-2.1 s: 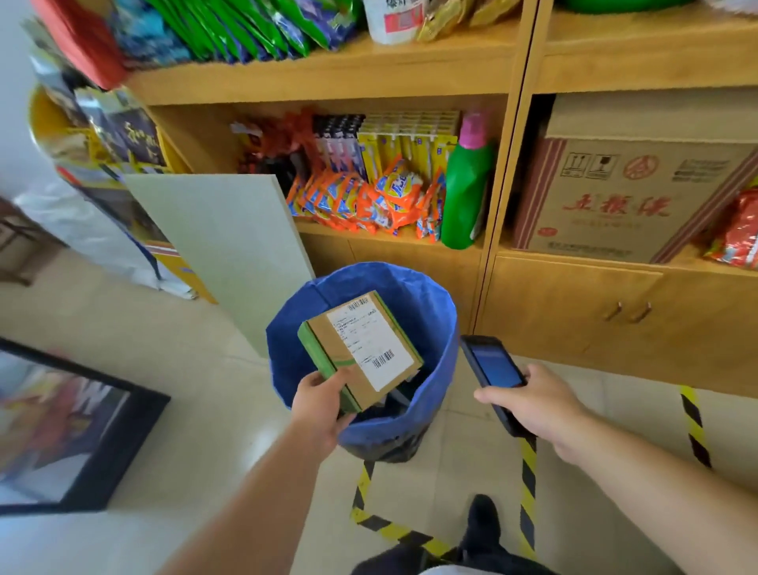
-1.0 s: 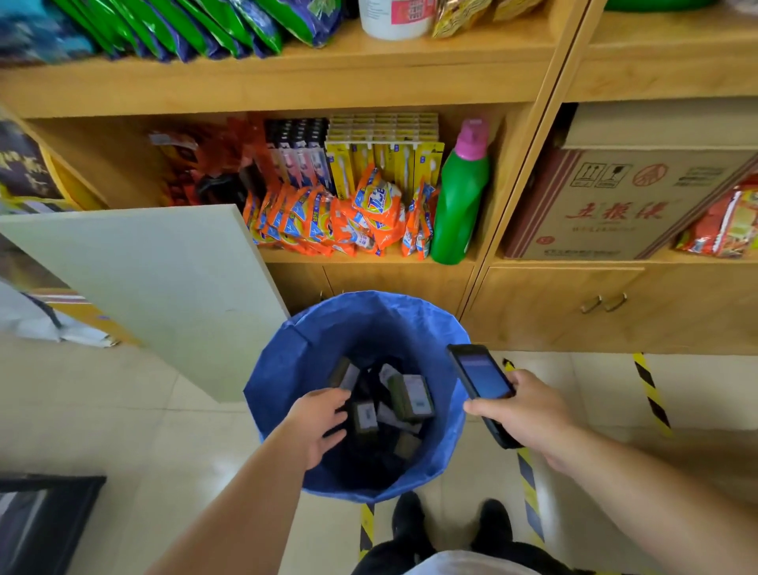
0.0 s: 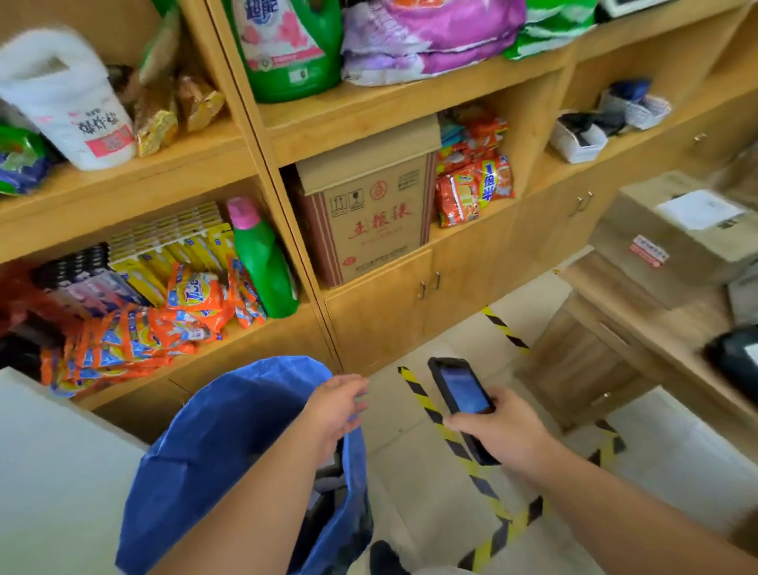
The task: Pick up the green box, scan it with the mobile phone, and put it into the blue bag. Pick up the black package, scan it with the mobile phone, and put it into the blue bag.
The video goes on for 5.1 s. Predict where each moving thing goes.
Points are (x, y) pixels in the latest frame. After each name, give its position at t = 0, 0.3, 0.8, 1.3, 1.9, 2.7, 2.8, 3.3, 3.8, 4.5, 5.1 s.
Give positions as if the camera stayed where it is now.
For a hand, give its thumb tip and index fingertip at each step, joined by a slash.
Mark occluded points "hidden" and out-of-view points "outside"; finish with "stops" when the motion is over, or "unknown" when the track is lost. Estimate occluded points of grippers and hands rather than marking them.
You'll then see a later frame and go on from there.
black mobile phone: (465, 401) (603, 422) outside outside outside outside outside outside outside outside outside
left hand: (364, 381)/(365, 381) (477, 385)/(477, 381) (679, 423)/(669, 416) outside outside outside outside outside outside outside outside
right hand: (445, 425)/(468, 422) (579, 437)/(604, 425) outside outside outside outside outside outside outside outside outside

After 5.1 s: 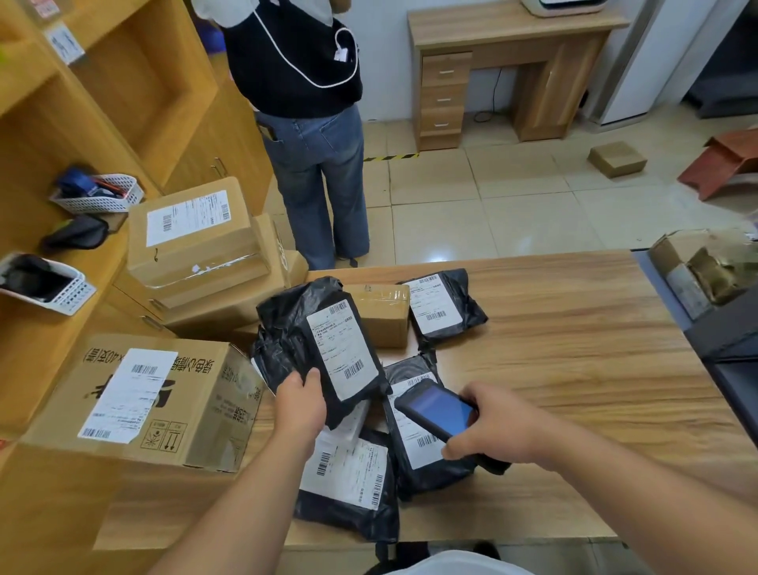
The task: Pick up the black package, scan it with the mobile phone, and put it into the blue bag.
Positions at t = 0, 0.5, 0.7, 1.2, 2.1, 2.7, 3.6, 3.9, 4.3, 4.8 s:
black mobile phone: (442, 417) (423, 425) (412, 438) outside hidden hidden hidden hidden hidden outside
black plastic package: (324, 349) (300, 391) (289, 430) outside hidden hidden hidden hidden hidden hidden
left hand: (309, 370)/(308, 375) (285, 422)/(297, 425) (277, 467)/(292, 475) outside unknown
right hand: (444, 455)/(457, 418) (420, 465)/(435, 419) (411, 480)/(421, 425) outside unknown

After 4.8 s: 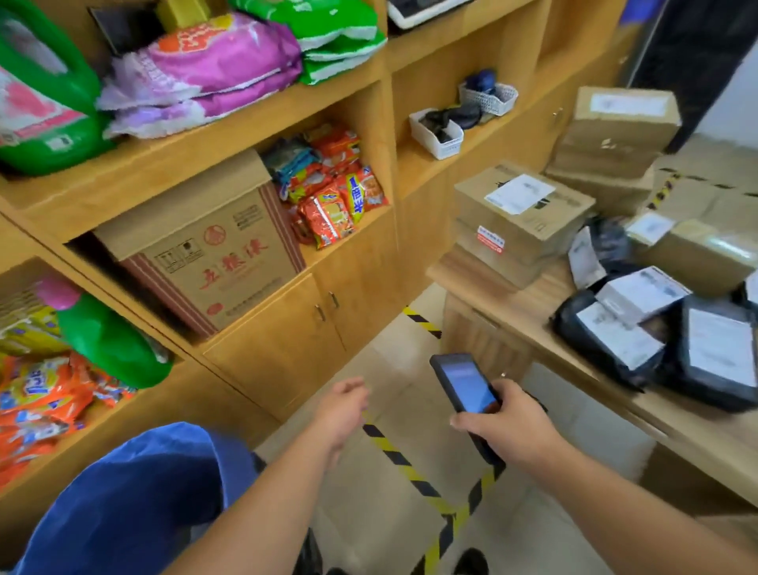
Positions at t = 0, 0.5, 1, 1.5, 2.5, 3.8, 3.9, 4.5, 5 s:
black mobile phone: (468, 396) (646, 399) (755, 373) outside outside outside outside outside outside
black plastic package: (717, 350) (717, 350) (717, 350) (717, 350) (709, 351) outside outside outside (717, 285)
left hand: (367, 389)/(367, 383) (515, 354)/(514, 350) (618, 318)/(621, 319) (689, 317)/(689, 322) (690, 323)/(664, 332) (739, 275)/(735, 287) (740, 274)/(737, 285) (728, 267)/(726, 280) (674, 268)/(678, 278)
right hand: (448, 417)/(477, 392) (624, 407)/(655, 398) (719, 370)/outside outside outside outside outside outside outside

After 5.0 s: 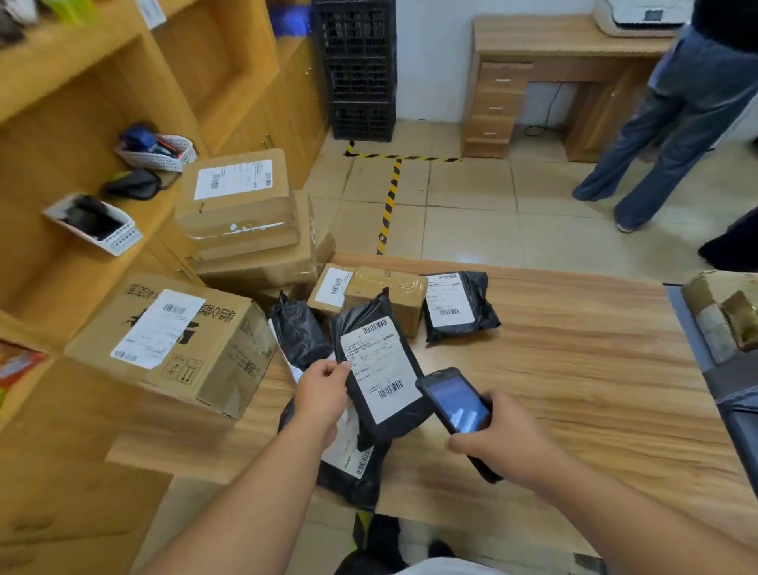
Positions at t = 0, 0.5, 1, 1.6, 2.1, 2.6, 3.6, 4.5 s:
black mobile phone: (458, 411) (425, 476) outside outside outside outside hidden outside
black plastic package: (380, 369) (316, 476) outside outside hidden hidden hidden hidden
left hand: (342, 364)/(348, 375) (268, 498)/(278, 509) outside outside unknown
right hand: (447, 445)/(471, 415) (417, 527)/(431, 469) outside outside unknown

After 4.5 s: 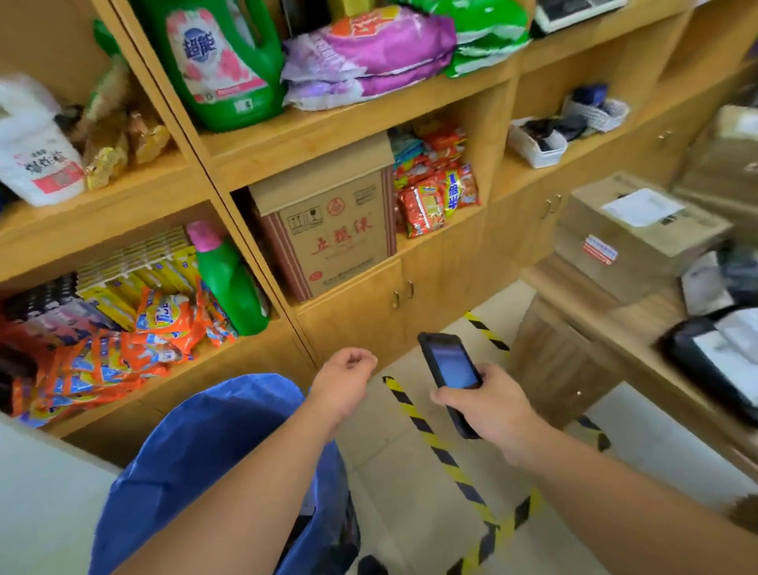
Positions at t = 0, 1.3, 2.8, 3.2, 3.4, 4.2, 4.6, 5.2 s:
black mobile phone: (454, 375) outside outside outside outside outside outside outside
left hand: (372, 355)/(376, 357) outside outside outside outside outside outside outside
right hand: (432, 394)/(459, 382) outside outside outside outside outside outside outside

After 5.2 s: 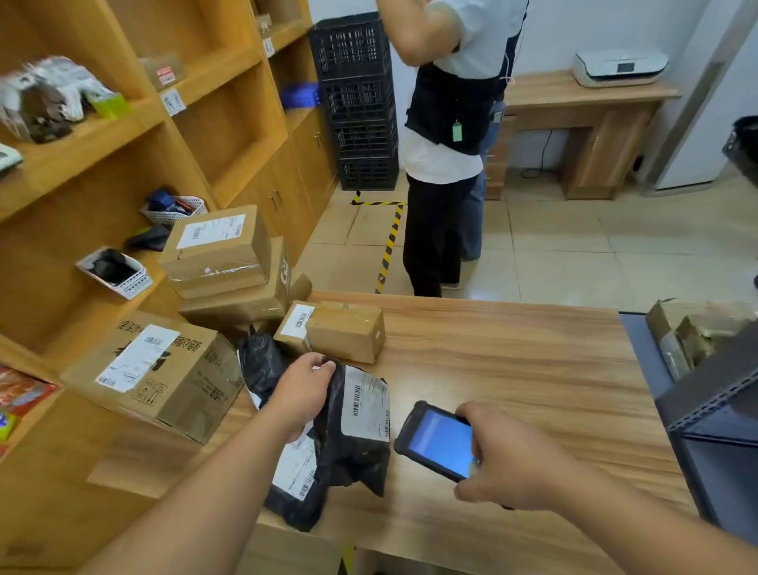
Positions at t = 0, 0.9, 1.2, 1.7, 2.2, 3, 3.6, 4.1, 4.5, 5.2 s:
black mobile phone: (441, 443) (403, 424) (386, 423) (360, 425) (288, 508) outside outside outside outside outside
small black plastic package: (356, 423) (329, 419) (322, 418) (290, 437) (215, 564) outside hidden hidden hidden hidden
left hand: (329, 358)/(333, 361) (317, 352)/(323, 361) (299, 357)/(309, 365) (228, 409)/(243, 404) outside unknown
right hand: (460, 489)/(461, 437) (426, 459)/(423, 405) (400, 461)/(406, 407) (352, 461)/(372, 419) (281, 550)/(301, 506) outside outside outside unknown

